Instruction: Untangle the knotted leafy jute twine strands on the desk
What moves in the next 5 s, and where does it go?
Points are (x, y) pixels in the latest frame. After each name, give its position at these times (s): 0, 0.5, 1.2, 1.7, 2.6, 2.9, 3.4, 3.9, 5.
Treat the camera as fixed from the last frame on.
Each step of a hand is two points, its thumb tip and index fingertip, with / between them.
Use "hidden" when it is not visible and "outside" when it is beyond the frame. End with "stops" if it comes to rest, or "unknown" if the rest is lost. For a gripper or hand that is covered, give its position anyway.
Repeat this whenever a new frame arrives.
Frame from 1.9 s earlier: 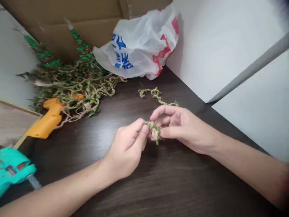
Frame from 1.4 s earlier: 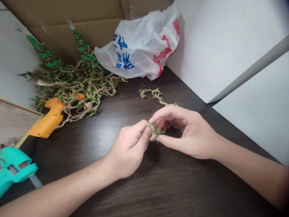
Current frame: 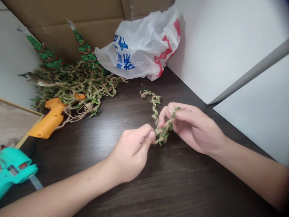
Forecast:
leafy jute twine strand: (160, 121) (165, 124) (161, 118) (162, 107) (155, 110) (159, 110) (162, 103) (161, 105) (161, 113)
left hand: (154, 134)/(150, 149) (155, 134)/(150, 149) (142, 120)/(142, 134) (141, 118)/(141, 133) (126, 112)/(130, 124) (125, 112)/(129, 123) (118, 109)/(122, 117) (118, 108)/(121, 116) (153, 125)/(156, 128)
right hand: (167, 115)/(171, 123) (182, 110)/(180, 126) (169, 111)/(194, 127) (188, 84)/(199, 100) (173, 104)/(173, 102) (188, 87)/(178, 94) (196, 84)/(191, 87) (196, 89)/(189, 85) (161, 109)/(156, 109)

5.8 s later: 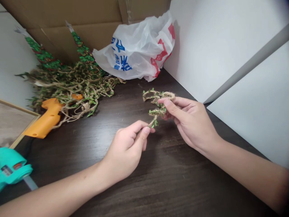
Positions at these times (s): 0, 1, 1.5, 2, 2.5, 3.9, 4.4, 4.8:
leafy jute twine strand: (158, 107) (160, 107) (161, 107) (162, 107) (162, 107) (145, 113) (149, 114) (147, 115)
left hand: (150, 128)/(153, 135) (150, 130)/(155, 137) (151, 131)/(155, 140) (151, 131)/(154, 141) (148, 130)/(151, 140) (123, 109)/(125, 121) (148, 132)/(155, 129) (140, 133)/(151, 122)
right hand: (162, 100)/(159, 101) (166, 96)/(162, 101) (168, 95)/(165, 100) (170, 93)/(168, 101) (171, 93)/(171, 103) (151, 119)/(149, 122) (150, 125)/(146, 129) (154, 136)/(146, 131)

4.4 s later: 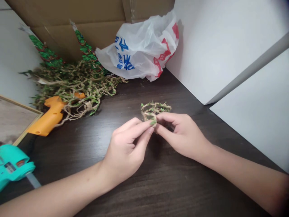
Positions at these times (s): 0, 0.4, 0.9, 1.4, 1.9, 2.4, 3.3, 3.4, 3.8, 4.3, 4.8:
leafy jute twine strand: (153, 113) (150, 115) (150, 115) (164, 112) (154, 113) (153, 114) (155, 112) (154, 113) (151, 120) (150, 120) (148, 118)
left hand: (151, 131)/(159, 129) (142, 132)/(154, 121) (144, 128)/(144, 129) (149, 123)/(148, 135) (147, 123)/(147, 133) (152, 124)/(150, 136) (154, 127)/(153, 139) (155, 128)/(153, 141) (154, 126)/(150, 141) stops
right hand: (153, 125)/(148, 129) (158, 136)/(149, 131) (159, 128)/(146, 124) (174, 117)/(165, 89) (157, 124)/(152, 124) (151, 129)/(159, 116) (156, 127)/(150, 127) (155, 130)/(150, 121) (156, 133)/(152, 114) (154, 131)/(154, 122) (158, 131)/(154, 132)

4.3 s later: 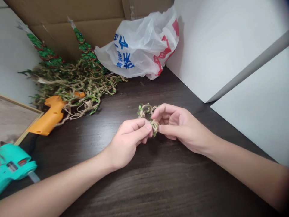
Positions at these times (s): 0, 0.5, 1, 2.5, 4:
leafy jute twine strand: (151, 118) (149, 117) (147, 117) (157, 119) (160, 105)
left hand: (155, 125)/(151, 139) (154, 124)/(150, 139) (155, 127)/(152, 140) (152, 125)/(147, 138) (128, 111)/(128, 121)
right hand: (155, 130)/(155, 120) (159, 129)/(155, 131) (161, 128)/(150, 134) (161, 120)/(147, 109) (189, 82)/(187, 84)

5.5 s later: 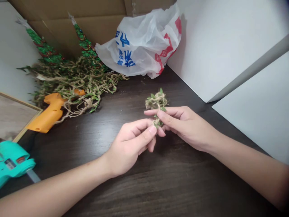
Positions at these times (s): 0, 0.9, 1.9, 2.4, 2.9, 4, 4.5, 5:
leafy jute twine strand: (157, 107) (165, 104) (167, 103) (170, 101) (173, 100) (158, 112) (157, 116) (159, 125)
left hand: (160, 125)/(163, 137) (159, 126)/(156, 138) (160, 132)/(160, 143) (160, 133)/(160, 145) (158, 134)/(157, 146) (151, 128)/(157, 131) (154, 125)/(152, 136) (140, 109)/(146, 115)
right hand: (155, 111)/(147, 123) (162, 106)/(160, 110) (170, 98)/(165, 107) (173, 93)/(171, 103) (175, 91)/(174, 102) (160, 109)/(167, 113) (161, 116)/(155, 108) (155, 120)/(155, 125)

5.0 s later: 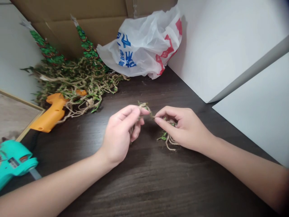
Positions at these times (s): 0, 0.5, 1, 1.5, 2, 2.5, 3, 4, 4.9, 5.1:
leafy jute twine strand: (160, 125) (163, 129) (162, 134) (162, 141) (158, 139) (154, 133) (157, 134) (162, 136) (163, 129) (163, 125)
left hand: (142, 109)/(147, 115) (161, 127)/(152, 118) (151, 116)/(146, 118) (159, 129)/(152, 125) (162, 131)/(150, 129) (155, 121)/(152, 125) (160, 123)/(156, 126) (160, 128)/(154, 135) (158, 125)/(153, 132) (156, 124)/(152, 132)
right hand: (156, 120)/(156, 125) (155, 121)/(155, 127) (155, 126)/(151, 119) (151, 137)/(154, 124) (153, 131)/(159, 127) (155, 125)/(147, 115) (156, 125)/(151, 121) (161, 122)/(158, 120) (171, 106)/(178, 117) (176, 103)/(179, 116)

